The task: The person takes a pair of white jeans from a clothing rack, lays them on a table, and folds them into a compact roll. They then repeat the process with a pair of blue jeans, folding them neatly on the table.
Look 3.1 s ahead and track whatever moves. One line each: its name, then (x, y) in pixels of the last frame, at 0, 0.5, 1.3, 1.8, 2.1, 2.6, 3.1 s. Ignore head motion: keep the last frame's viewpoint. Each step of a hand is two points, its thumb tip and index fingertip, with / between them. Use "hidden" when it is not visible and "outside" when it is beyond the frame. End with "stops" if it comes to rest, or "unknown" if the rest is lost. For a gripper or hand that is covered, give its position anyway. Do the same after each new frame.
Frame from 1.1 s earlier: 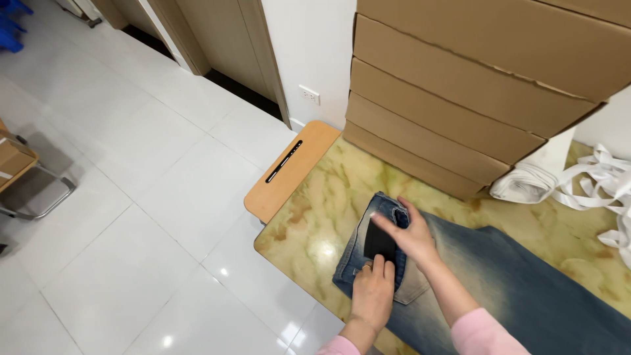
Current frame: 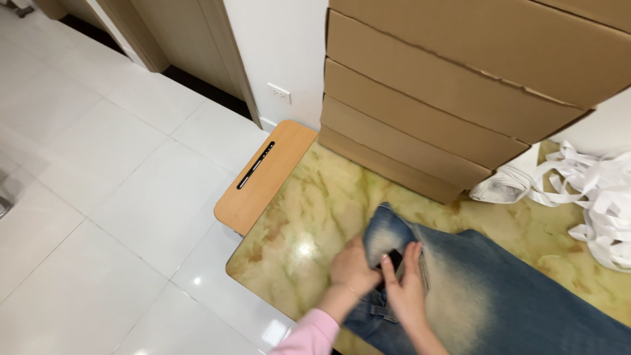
blue faded jeans: (463, 291) (503, 314) (525, 317) outside outside outside outside
left hand: (384, 263)/(363, 244) (444, 354)/(447, 297) (435, 303)/(407, 280) (409, 310)/(402, 267) (452, 345)/(466, 321) (420, 301)/(389, 276) outside/(498, 330)
right hand: (385, 259)/(412, 244) (446, 251)/(436, 255) (442, 268)/(451, 240) (462, 280)/(419, 267) (474, 290)/(444, 286) (459, 297)/(491, 273) (521, 305)/(482, 321)

